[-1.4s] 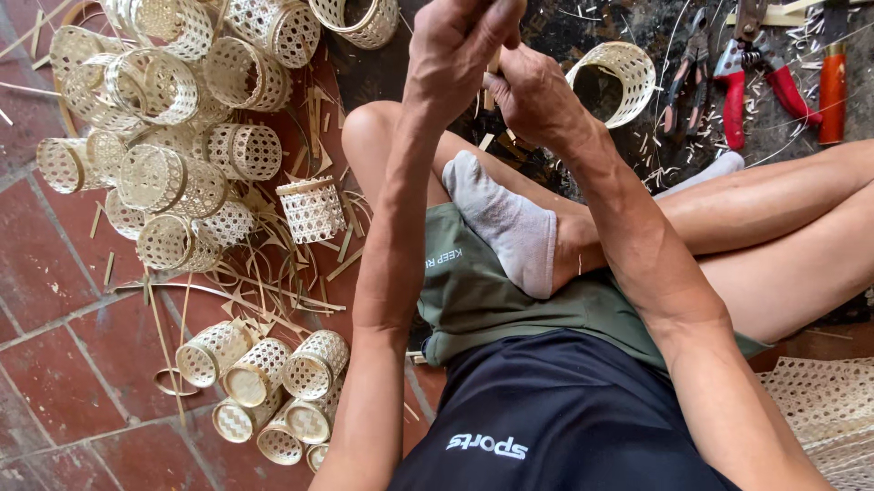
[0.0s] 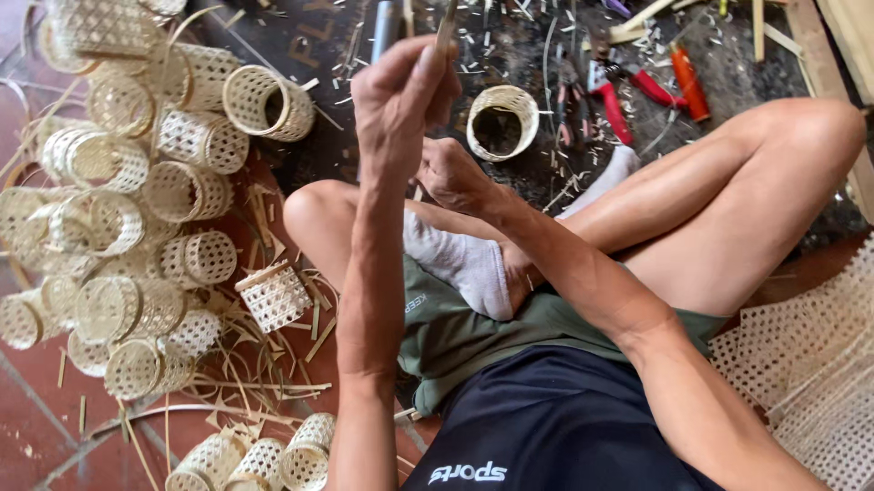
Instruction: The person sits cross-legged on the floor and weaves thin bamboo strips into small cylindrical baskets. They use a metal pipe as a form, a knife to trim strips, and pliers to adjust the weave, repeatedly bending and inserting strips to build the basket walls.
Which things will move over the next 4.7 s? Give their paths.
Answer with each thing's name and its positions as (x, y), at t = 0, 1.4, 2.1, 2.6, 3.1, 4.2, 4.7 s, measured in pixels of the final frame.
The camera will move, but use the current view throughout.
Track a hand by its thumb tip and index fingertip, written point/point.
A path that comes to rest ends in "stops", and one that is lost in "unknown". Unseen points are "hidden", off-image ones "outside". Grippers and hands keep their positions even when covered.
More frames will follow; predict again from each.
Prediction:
red-handled pruning shears: (610, 75) (658, 45) (653, 68) (621, 67) stops
thin bamboo strip: (441, 55) (485, 60) hidden hidden hidden (426, 88) (426, 88)
left hand: (431, 60)/(451, 55) outside outside outside outside outside outside
right hand: (407, 169)/(404, 162) (632, 85)/(632, 59) (627, 107)/(657, 39) outside outside (493, 24)/(496, 3) (565, 65)/(580, 40)

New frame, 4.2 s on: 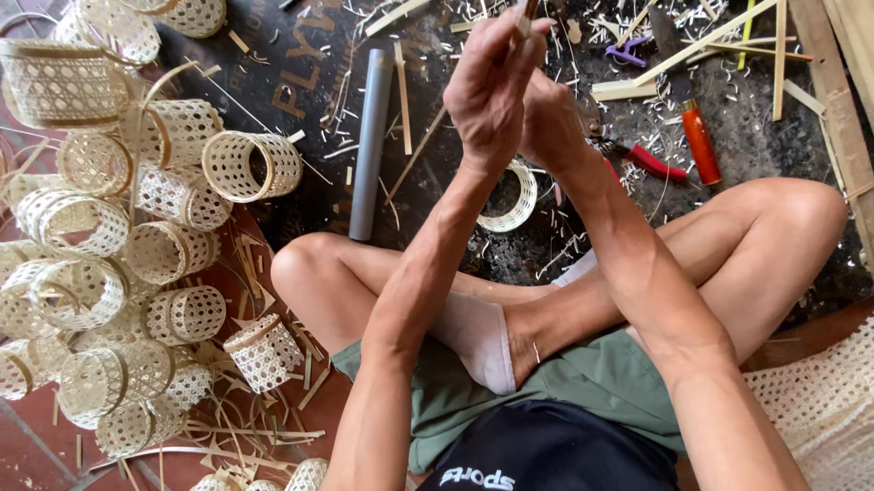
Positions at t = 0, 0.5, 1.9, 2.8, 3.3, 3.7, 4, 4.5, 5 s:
gray pipe: (370, 145) (370, 145) (370, 145) (370, 145) (375, 152) (363, 144) (315, 145) (366, 202) (487, 217)
red-handled pruning shears: (617, 150) (617, 150) (774, 132) (636, 179) stops
thin bamboo strip: hidden (473, 101) (564, 76) (505, 78) (505, 78) (505, 78) (509, 74) (586, 48) (673, 258)
long pale bamboo strip: (526, 25) (764, 28) outside outside outside outside (833, 304) stops
left hand: (533, 52)/(520, 13) (625, 23)/outside (752, 69)/(748, 74) outside (427, 125)/(412, 118) (381, 159)/(351, 145) (327, 172)/(334, 158) (378, 232)/(397, 206) (465, 263)/(517, 258)
right hand: (494, 97)/(498, 76) (572, 142)/(590, 115) (717, 137)/(720, 137) (726, 138)/(715, 151) outside (820, 150)/(816, 130) (474, 90)/(481, 100) outside/(714, 32) (796, 308)/(807, 301)

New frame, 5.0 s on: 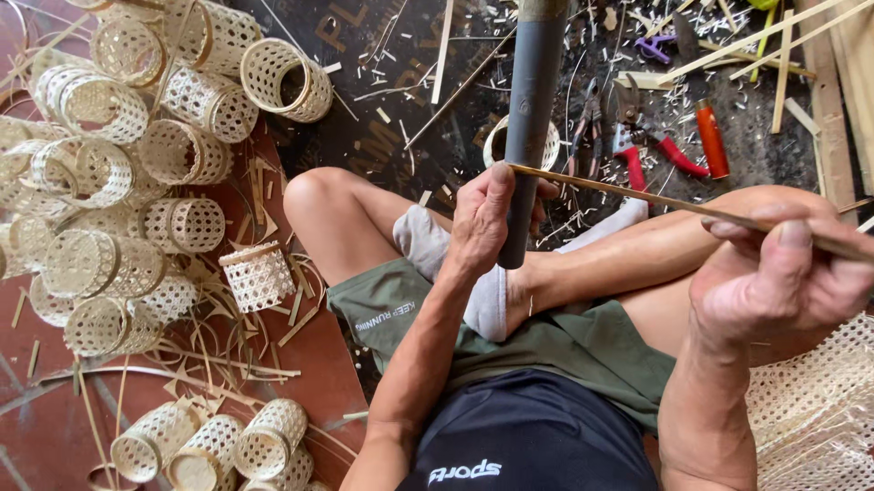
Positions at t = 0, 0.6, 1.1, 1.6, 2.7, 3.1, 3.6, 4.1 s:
gray pipe: (529, 130) (536, 156) (576, 214) (496, 212) (328, 130) (319, 124) (484, 114) (550, 147)
thin bamboo strip: (459, 90) (459, 90) (459, 90) (459, 90) (459, 90) (522, 108) (646, 145) (688, 201)
thin bamboo strip: (683, 206) (674, 294) (610, 238) (514, 280) hidden hidden hidden hidden
left hand: (501, 171)/(542, 186) (502, 192)/(541, 208) (520, 249)/(566, 285) (461, 242)/(521, 250) (318, 149)/(364, 134) (319, 147)/(360, 123) (463, 158)/(511, 169) (514, 181)/(553, 203)
right hand: (796, 225)/(804, 228) (858, 374)/(794, 356) (697, 143)/(673, 157) (561, 92)/(535, 113) outside (455, 15)/(469, 23) (664, 134)/(643, 131) (699, 195)/(683, 198)

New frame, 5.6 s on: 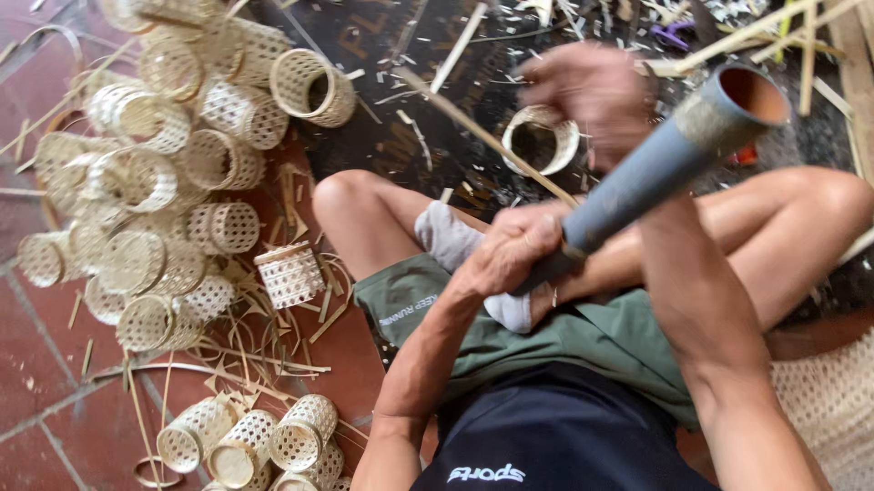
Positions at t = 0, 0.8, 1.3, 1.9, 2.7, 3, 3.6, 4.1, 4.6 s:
gray pipe: (635, 188) (499, 97) (560, 236) (524, 144) (579, 173) (469, 124) (397, 71) (357, 131) (357, 131)
dark metal pliers: (607, 119) (607, 119) (607, 119) (607, 119) (607, 119) (607, 119) (607, 119) (607, 119) (591, 152)
thin bamboo strip: (498, 147) (535, 175) (543, 314) (523, 148) (530, 208) (407, 132) (522, 127) (534, 186) (454, 181)
left hand: (551, 218)/(587, 232) (462, 147)/(468, 131) (558, 286)/(616, 320) (508, 176)/(514, 121) (526, 219)/(533, 219) (445, 182)/(440, 159) (414, 85)/(381, 84) (453, 157)/(478, 153) (484, 219)/(489, 204)
right hand: (573, 45)/(530, 68) (601, 203)/(617, 203) (580, 208)/(559, 188) (525, 166)/(516, 182) (539, 205)/(555, 155) (467, 184)/(462, 160) (545, 161)/(535, 151) (608, 143)/(600, 140) (583, 151)/(623, 104)

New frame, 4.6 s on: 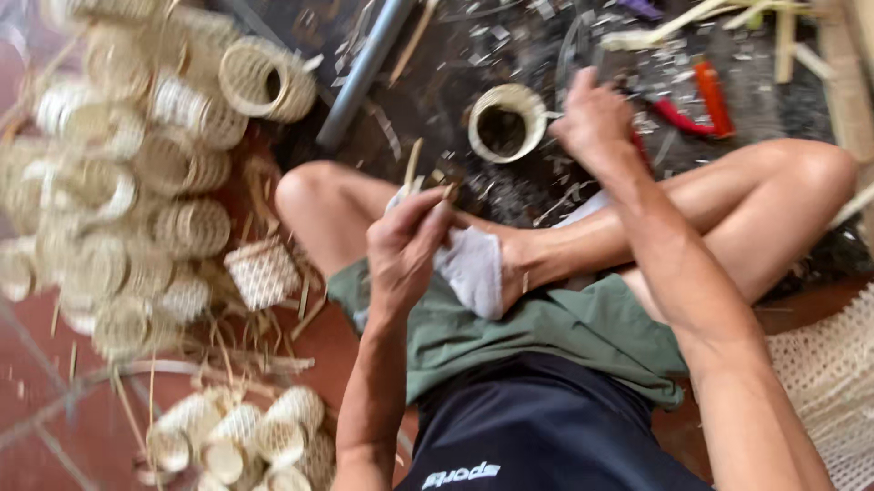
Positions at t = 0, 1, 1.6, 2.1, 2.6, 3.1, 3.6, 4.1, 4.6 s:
dark metal pliers: (558, 136) (509, 220) (500, 242) (484, 251) (482, 248) (496, 262) (523, 250) (510, 209) (507, 246)
thin bamboo strip: (414, 170) (393, 195) (386, 209) (392, 211) (379, 214) (379, 218) (406, 274) (374, 195) (377, 214)
left hand: (443, 209)/(449, 193) (460, 212)/(463, 198) (449, 243)/(446, 233) (444, 252)/(440, 248) (437, 243)/(429, 237) (450, 263)/(438, 255) (356, 206)/(385, 201) (413, 229)/(416, 215) (452, 239)/(451, 230)
right hand: (557, 129)/(596, 77) (516, 242)/(519, 220) (509, 277)/(509, 263) (502, 282)/(497, 282) (484, 276)/(490, 260) (500, 292)/(511, 284) (512, 266)/(540, 265) (529, 242)/(514, 216) (536, 268)/(517, 255)

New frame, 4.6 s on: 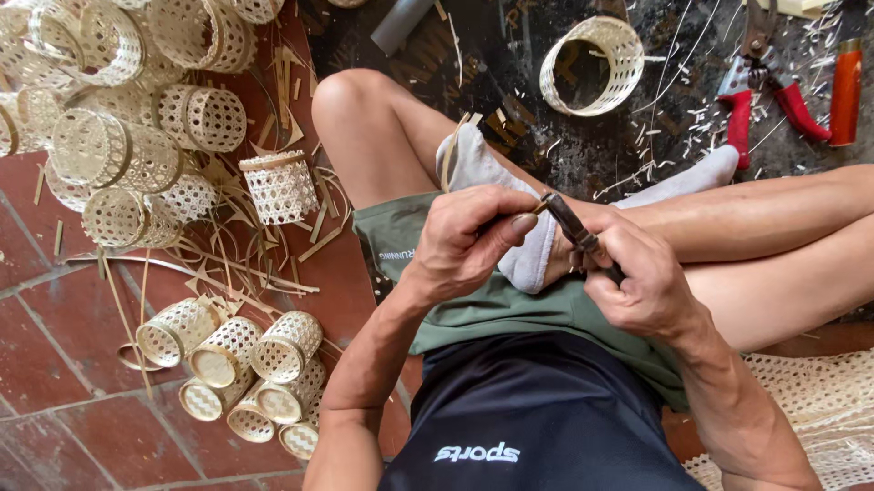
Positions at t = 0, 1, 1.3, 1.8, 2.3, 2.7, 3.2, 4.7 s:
dark metal pliers: (579, 235) (567, 250) (556, 256) (694, 89) (699, 84) (704, 77) (704, 77) hidden
thin bamboo strip: (448, 170) (444, 173) (452, 174) (498, 187) (493, 173) (521, 158) (607, 59) (588, 39)
left hand: (531, 221)/(533, 210) (527, 240)/(518, 230) (516, 250)/(508, 242) (354, 209)/(382, 189) (368, 134)/(388, 128) (374, 131)/(392, 126) (573, 172)/(586, 160) (567, 144)/(572, 129)
right hand: (603, 265)/(589, 248) (582, 276)/(590, 271) (576, 292)/(597, 279) (692, 123)/(704, 124) (634, 41)/(643, 36) (679, 136)/(659, 115) (653, 158)/(637, 147) (605, 119)/(604, 116)

